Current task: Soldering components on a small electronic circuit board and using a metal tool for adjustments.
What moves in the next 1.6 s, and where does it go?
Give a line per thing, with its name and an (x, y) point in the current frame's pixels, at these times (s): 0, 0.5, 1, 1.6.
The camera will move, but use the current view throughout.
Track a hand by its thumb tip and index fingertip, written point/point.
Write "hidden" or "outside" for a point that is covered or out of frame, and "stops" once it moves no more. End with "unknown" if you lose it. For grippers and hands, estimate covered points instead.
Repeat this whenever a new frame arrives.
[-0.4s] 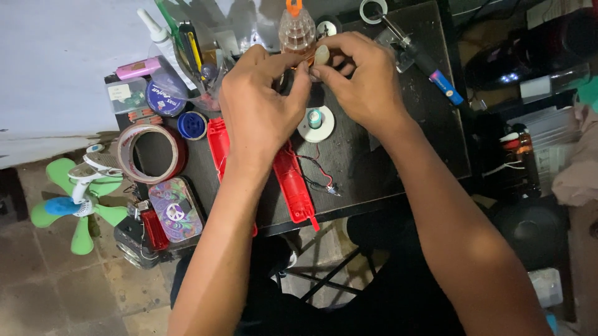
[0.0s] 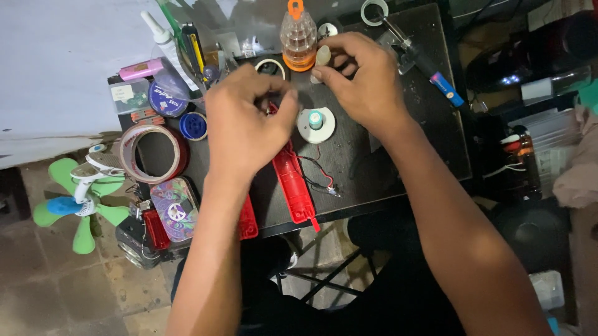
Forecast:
left hand: (290, 92)/(293, 93) (292, 124)/(293, 133) (291, 124)/(294, 132) (284, 121)/(288, 129)
right hand: (316, 74)/(317, 48) (317, 72)/(322, 40) (316, 72)/(321, 40) (391, 49)/(384, 18)

